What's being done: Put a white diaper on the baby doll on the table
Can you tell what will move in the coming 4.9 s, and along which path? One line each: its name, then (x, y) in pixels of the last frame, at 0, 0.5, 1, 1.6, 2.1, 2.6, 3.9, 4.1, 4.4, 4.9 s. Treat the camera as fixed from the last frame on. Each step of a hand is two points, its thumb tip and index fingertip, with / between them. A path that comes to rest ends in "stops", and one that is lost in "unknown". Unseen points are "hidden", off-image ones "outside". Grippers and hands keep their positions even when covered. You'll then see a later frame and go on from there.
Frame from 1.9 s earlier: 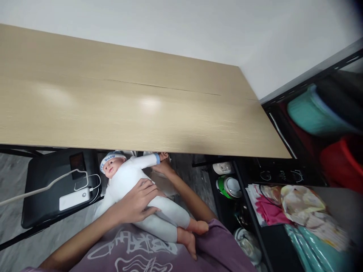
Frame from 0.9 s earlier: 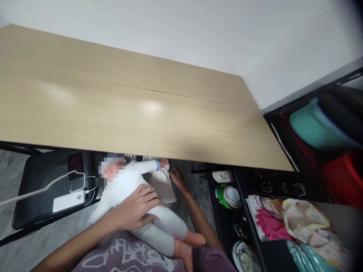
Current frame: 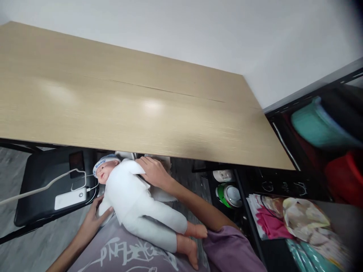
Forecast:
baby doll in white outfit: (132, 196) (147, 208) (155, 166) (152, 119) (154, 94) (156, 86) (155, 78) stops
white diaper: (162, 192) (162, 192) (162, 192) (162, 192) (162, 192) (162, 192) (162, 192) (159, 182) (164, 193) (153, 169)
left hand: (111, 204)/(106, 196) (107, 204)/(100, 184) (126, 153)/(122, 139) (132, 107)/(123, 103) (136, 83)/(127, 79) (139, 78)/(129, 72) (143, 186)/(144, 184) (152, 177)/(148, 178) (162, 182)/(159, 183) (150, 173)/(149, 169)
right hand: (139, 169)/(135, 165) (177, 174)/(168, 162) (182, 155)/(184, 147) (173, 115)/(178, 112) (172, 92)/(178, 90) (172, 87)/(180, 83) (175, 178)/(179, 174) (168, 175)/(173, 172) (167, 180)/(169, 175) (157, 172)/(164, 161)

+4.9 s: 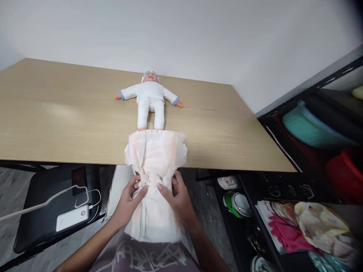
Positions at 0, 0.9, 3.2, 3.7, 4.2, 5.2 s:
baby doll in white outfit: (151, 97) (151, 97) (157, 81) (155, 84) (151, 95) (149, 95)
white diaper: (154, 181) (151, 173) hidden hidden (151, 120) (149, 122)
left hand: (150, 185)/(150, 181) (138, 179)/(139, 178) (163, 87)/(166, 80) (163, 94)/(165, 84) (151, 120)/(154, 111) (141, 130)/(142, 125)
right hand: (158, 184)/(164, 172) (143, 158)/(144, 144) unknown

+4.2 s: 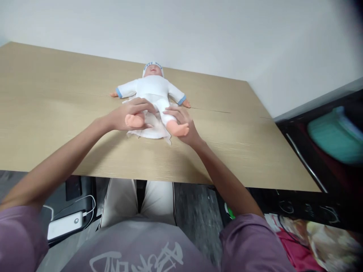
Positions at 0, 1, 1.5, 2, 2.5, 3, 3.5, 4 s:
white diaper: (152, 127) (150, 127) (154, 96) (151, 110) (152, 113) (155, 118) (156, 115) (150, 117)
left hand: (152, 128)/(156, 115) (141, 135)/(142, 129) (146, 85)/(143, 87) (145, 93)/(143, 99) (137, 101)/(135, 96) (168, 110)/(166, 104) (167, 117)/(167, 104) (167, 116)/(166, 103)
right hand: (170, 122)/(163, 113) (162, 136)/(160, 127) (167, 91)/(166, 95) (162, 97)/(164, 105) (174, 110)/(175, 107) (175, 121)/(179, 121) (177, 113)/(183, 121) (162, 107)/(162, 106)

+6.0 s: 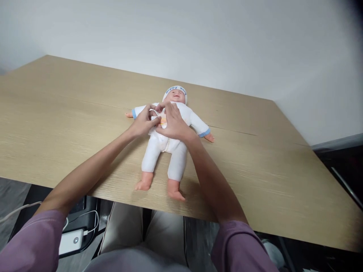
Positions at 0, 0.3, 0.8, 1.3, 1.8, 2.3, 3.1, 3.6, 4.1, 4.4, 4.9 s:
left hand: (161, 119)/(158, 112) (162, 119)/(158, 112) (161, 110)/(161, 108) (163, 116)/(158, 117) (165, 151)/(163, 153) (165, 146)/(157, 147) (163, 143)/(155, 135) (166, 143)/(159, 141) (165, 137)/(160, 137) (162, 140)/(154, 134) (152, 115)/(147, 103)
right hand: (161, 125)/(155, 111) (160, 123)/(160, 110) (162, 117)/(169, 124) (165, 119)/(171, 122) (173, 158)/(172, 157) (170, 149)/(172, 148) (173, 145)/(181, 143) (171, 146)/(173, 147) (176, 143)/(178, 146) (182, 151)/(182, 145) (201, 124)/(210, 115)

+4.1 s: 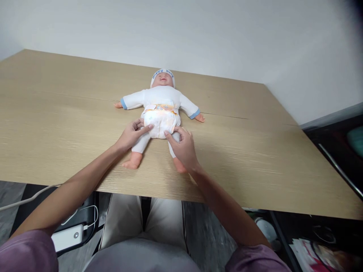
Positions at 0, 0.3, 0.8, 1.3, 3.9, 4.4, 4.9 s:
baby doll in white outfit: (161, 107) (161, 107) (161, 107) (171, 115) (155, 255) stops
white diaper: (161, 121) (161, 121) (160, 121) (176, 130) outside outside outside
left hand: (154, 125)/(150, 127) (151, 129)/(144, 124) (141, 106)/(135, 94) (144, 114)/(135, 110) unknown
right hand: (166, 131)/(169, 134) (173, 139)/(173, 133) (192, 110)/(199, 101) (187, 104)/(187, 102) (167, 231)/(162, 229) (167, 230)/(161, 228) (180, 242)/(176, 232)

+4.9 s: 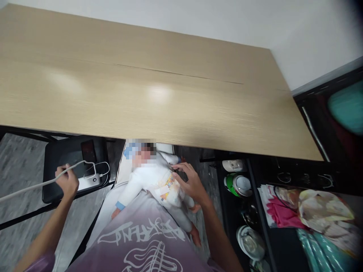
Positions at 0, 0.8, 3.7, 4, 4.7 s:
baby doll in white outfit: (155, 181) (158, 179) (149, 185) stops
white diaper: (170, 191) (173, 190) hidden (168, 148) (168, 148)
right hand: (174, 173)/(172, 168) (183, 167)/(181, 166) unknown

